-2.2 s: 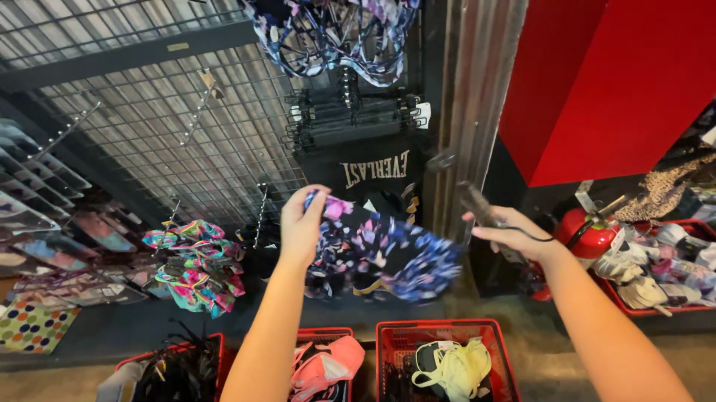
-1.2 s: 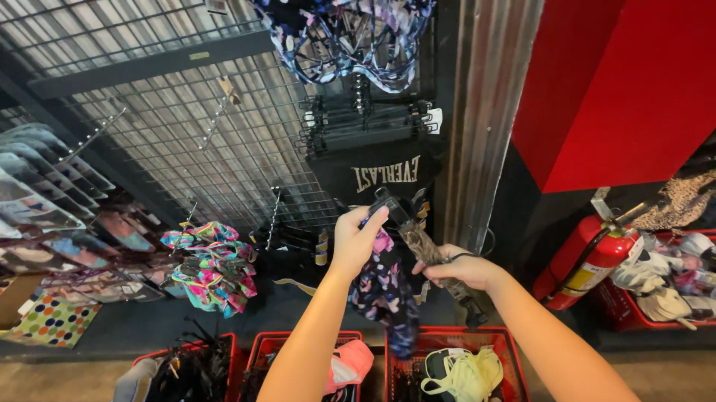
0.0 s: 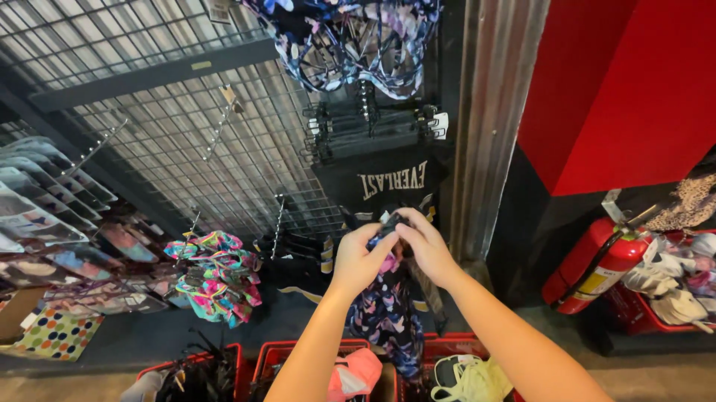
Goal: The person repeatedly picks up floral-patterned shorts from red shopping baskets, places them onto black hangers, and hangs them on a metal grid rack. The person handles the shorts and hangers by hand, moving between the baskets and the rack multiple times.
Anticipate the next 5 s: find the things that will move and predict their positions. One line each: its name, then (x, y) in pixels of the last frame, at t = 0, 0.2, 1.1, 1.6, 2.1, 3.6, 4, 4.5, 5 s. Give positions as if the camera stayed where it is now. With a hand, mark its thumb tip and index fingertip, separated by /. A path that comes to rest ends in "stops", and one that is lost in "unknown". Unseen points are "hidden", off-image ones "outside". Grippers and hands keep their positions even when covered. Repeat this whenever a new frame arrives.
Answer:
navy floral garment: (386, 307) (385, 305) (397, 293) (411, 308) (400, 300) (360, 321) (346, 314) (349, 306) (358, 296)
black clip hanger: (418, 271) (412, 271) (404, 243) (400, 245) (398, 244) (393, 253) (351, 244) (350, 253) (352, 244)
left hand: (399, 238)/(396, 237) (404, 240)/(394, 243) (396, 249)/(398, 240) (394, 253)/(393, 249) (399, 249)/(392, 248) (339, 272)/(340, 264) (279, 275)/(284, 266) (267, 291)/(272, 279) (258, 287)/(264, 276)
right hand: (402, 224)/(390, 216) (406, 209)/(402, 219) (426, 201)/(416, 229) (420, 204)/(414, 234) (411, 206)/(407, 234) (353, 296)/(346, 272) (405, 314)/(404, 301) (423, 276)/(421, 272) (439, 250)/(434, 240)

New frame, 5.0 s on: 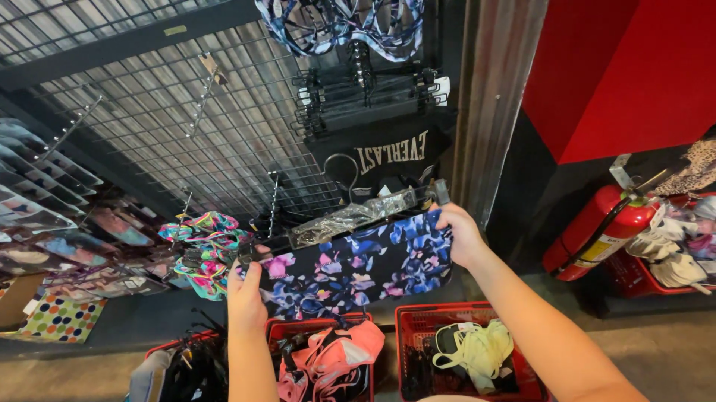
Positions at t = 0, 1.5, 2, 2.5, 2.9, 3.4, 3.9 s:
navy floral garment: (356, 270) (410, 258) (432, 264) (411, 261) (405, 261) (396, 255) (397, 258)
black clip hanger: (349, 218) (382, 226) (418, 200) (350, 232) (345, 225) stops
left hand: (254, 262)/(260, 251) (309, 264)/(318, 263) (408, 181)/(405, 194) (386, 174)/(388, 191) (402, 179)/(397, 204) (406, 188)/(398, 211) (404, 189)/(397, 211)
right hand: (439, 223)/(434, 212) (443, 182)/(434, 173) (413, 207)/(414, 206) (403, 226)/(403, 208) (410, 239)/(418, 233) (421, 228)/(444, 229) (421, 228)/(456, 236)

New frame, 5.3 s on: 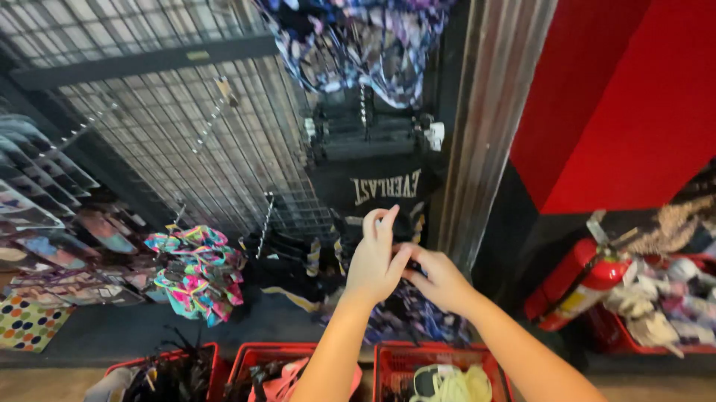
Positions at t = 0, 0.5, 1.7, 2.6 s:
navy floral garment: (401, 313) (396, 252) (364, 13) (366, 15)
black clip hanger: (401, 259) (355, 217) outside outside
left hand: (407, 247)/(395, 208) (289, 258)/(267, 250) outside outside
right hand: (402, 271)/(396, 255) (435, 196)/(432, 169) outside outside

